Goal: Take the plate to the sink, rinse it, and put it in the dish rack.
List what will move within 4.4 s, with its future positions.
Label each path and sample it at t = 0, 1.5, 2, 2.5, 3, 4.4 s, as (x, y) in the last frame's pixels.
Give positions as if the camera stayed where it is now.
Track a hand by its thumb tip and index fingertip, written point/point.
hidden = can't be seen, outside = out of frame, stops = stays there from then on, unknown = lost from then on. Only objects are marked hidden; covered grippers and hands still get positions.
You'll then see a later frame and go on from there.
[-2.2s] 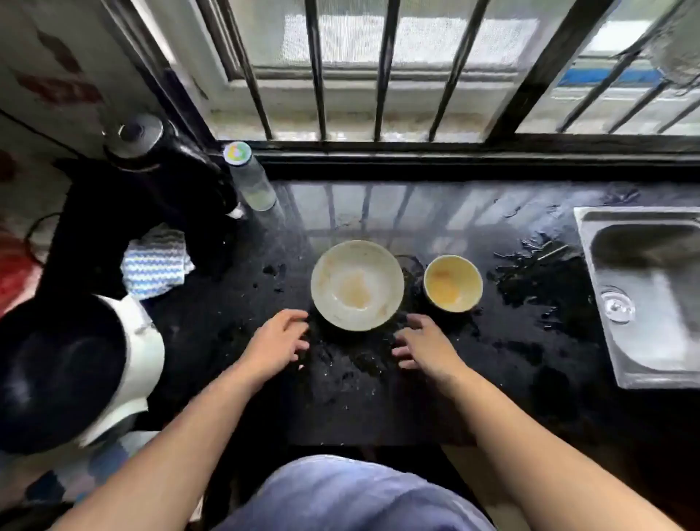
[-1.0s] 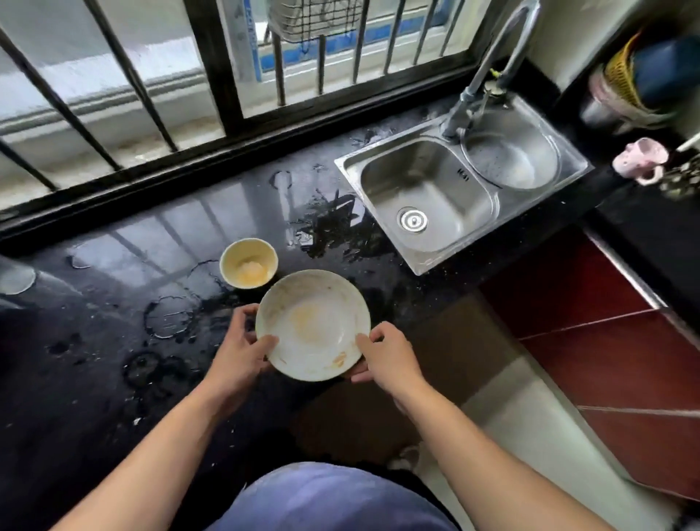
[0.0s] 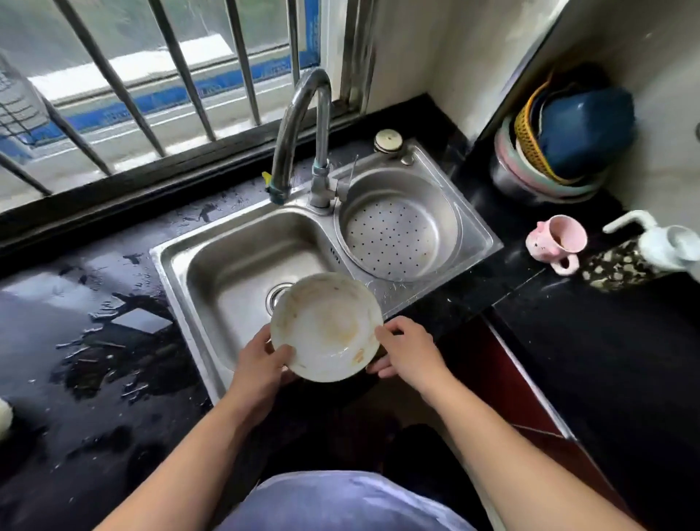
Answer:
large white deep plate: (326, 326) (286, 259) (275, 266) (272, 278) (275, 276) (291, 273)
left hand: (291, 353)/(298, 324) (287, 289)/(260, 279) (279, 285)/(249, 287) (272, 296)/(239, 289) (283, 281)/(250, 280) (277, 283)/(266, 259)
right hand: (378, 328)/(376, 334) (285, 272)/(267, 266) (286, 292)/(272, 297) (298, 286)/(305, 294) (264, 288)/(264, 296) (339, 186)/(342, 182)

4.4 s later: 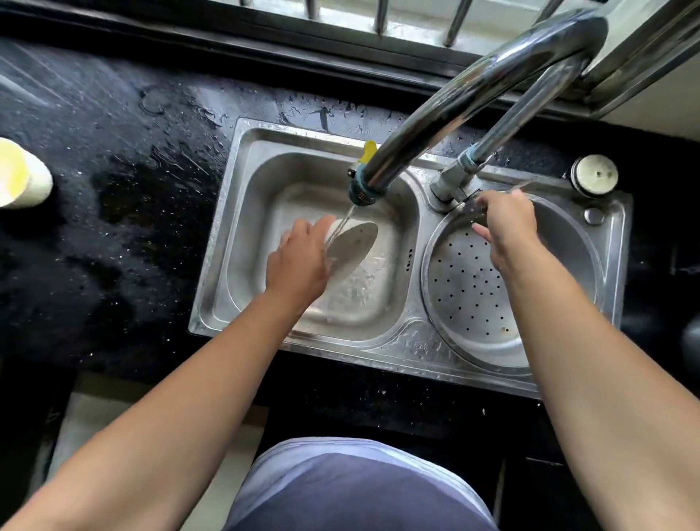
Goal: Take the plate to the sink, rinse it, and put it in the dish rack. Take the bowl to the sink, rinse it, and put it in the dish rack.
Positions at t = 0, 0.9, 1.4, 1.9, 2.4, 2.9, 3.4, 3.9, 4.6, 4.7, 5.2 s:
large white deep plate: (345, 252) (389, 275) (482, 284) (468, 266) (461, 273) stops
left hand: (320, 254)/(329, 221) (380, 300)/(402, 307) (488, 252)/(491, 263) (417, 353)/(406, 310) (415, 355)/(404, 309) (401, 349)/(396, 310) (284, 408)/(289, 406) outside outside outside outside
right hand: (476, 200)/(484, 196) (425, 249)/(416, 231) (499, 308)/(506, 322) (469, 259)/(473, 276) (447, 260)/(441, 271) (435, 271)/(434, 271) (322, 357)/(318, 359) (249, 452)/(262, 456) outside/(15, 411) outside outside

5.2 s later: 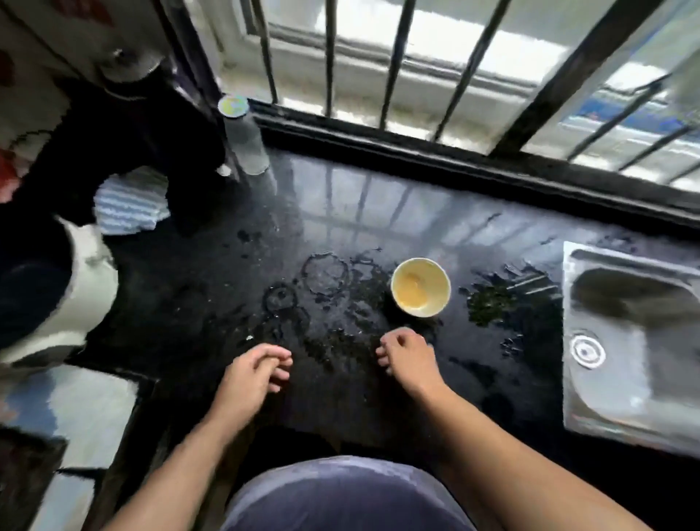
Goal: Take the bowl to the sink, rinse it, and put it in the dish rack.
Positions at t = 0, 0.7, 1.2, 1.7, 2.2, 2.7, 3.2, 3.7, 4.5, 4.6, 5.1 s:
small pale yellow bowl: (420, 287) (428, 349) outside outside outside outside outside outside outside outside outside
left hand: (269, 365)/(288, 363) (402, 335)/(413, 330) outside outside outside outside outside outside outside/(686, 365) outside/(684, 369) outside
right hand: (385, 338)/(380, 347) (442, 381)/(442, 375) outside outside outside outside outside outside outside outside outside

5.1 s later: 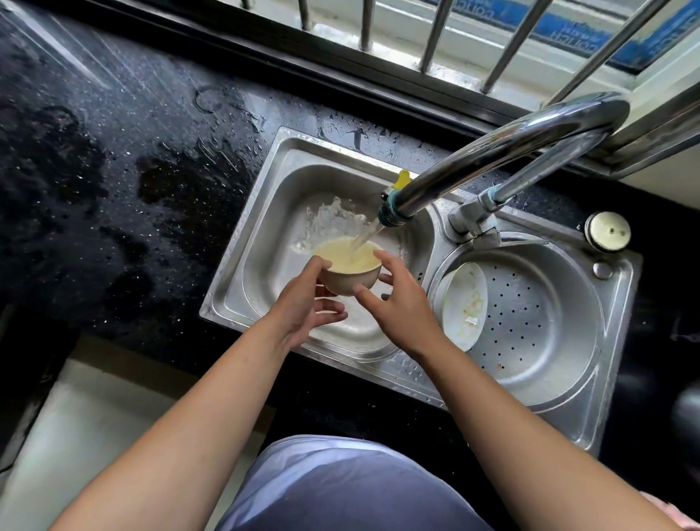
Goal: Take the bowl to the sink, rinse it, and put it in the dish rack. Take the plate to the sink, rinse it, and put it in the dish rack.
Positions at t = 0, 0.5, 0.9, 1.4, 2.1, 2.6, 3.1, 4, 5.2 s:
small pale yellow bowl: (349, 265) (340, 262) (330, 267) (333, 278) (356, 288) (392, 290) (482, 319) (509, 264) (511, 268)
left hand: (331, 265)/(338, 280) (320, 253)/(324, 266) (292, 263)/(307, 272) (318, 267)/(328, 267) (348, 316)/(345, 322) (369, 278)/(397, 275) (452, 315)/(464, 338) (426, 409)/(430, 366) (378, 414)/(403, 391)
right hand: (357, 287)/(373, 252) (340, 293)/(361, 286) (342, 276)/(334, 289) (368, 290)/(351, 308) (517, 242)/(513, 237) (433, 303)/(423, 289) (527, 315)/(506, 306) (522, 255)/(512, 259) outside

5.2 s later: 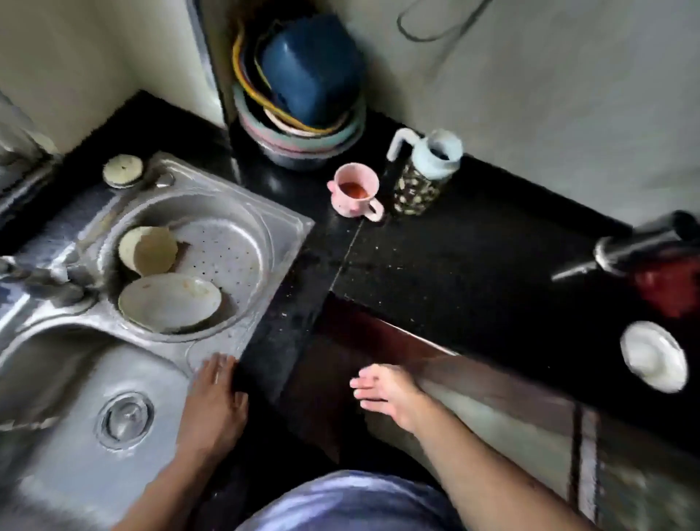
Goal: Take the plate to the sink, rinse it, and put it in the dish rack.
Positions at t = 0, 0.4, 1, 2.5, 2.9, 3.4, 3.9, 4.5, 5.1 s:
small white plate with printed rim: hidden outside outside outside (676, 501) outside (346, 512) (108, 456) (64, 421)
metal faucet lever: (79, 274) (79, 274) (79, 274) (79, 274) (79, 274) (79, 274) (79, 274) (79, 274) (74, 245)
right hand: (367, 372)/(358, 375) outside outside outside outside (566, 512)/(562, 512) (375, 459)/(369, 460) (119, 371)/(123, 367) (81, 231)/(93, 247)

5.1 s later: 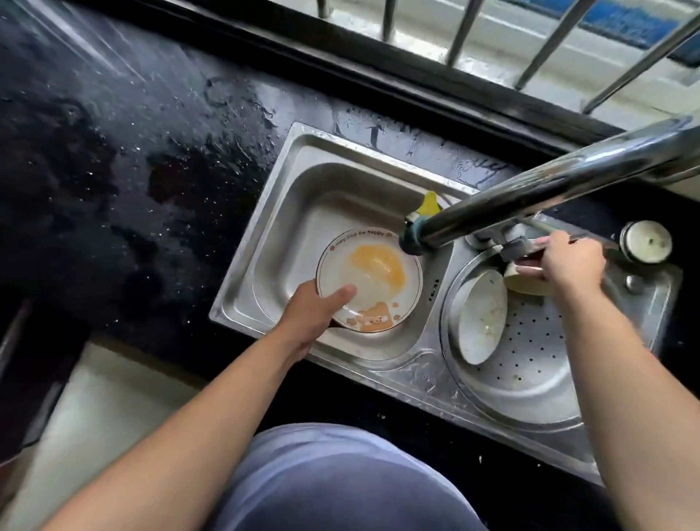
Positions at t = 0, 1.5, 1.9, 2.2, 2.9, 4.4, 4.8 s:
small white plate with printed rim: (369, 280) (363, 269) (361, 270) (363, 268) (361, 264) (498, 392) (552, 390)
left hand: (357, 287)/(352, 287) (351, 281)/(348, 278) (348, 284)/(340, 276) (340, 289)/(353, 277) (337, 287)/(347, 267) (467, 380)/(471, 378) (474, 400)/(475, 386)
right hand: (560, 241)/(537, 250) (476, 316)/(467, 306) (398, 296)/(392, 278) (341, 299)/(334, 289) (518, 274)/(524, 272) (542, 426)/(515, 393) (591, 401)/(582, 405)

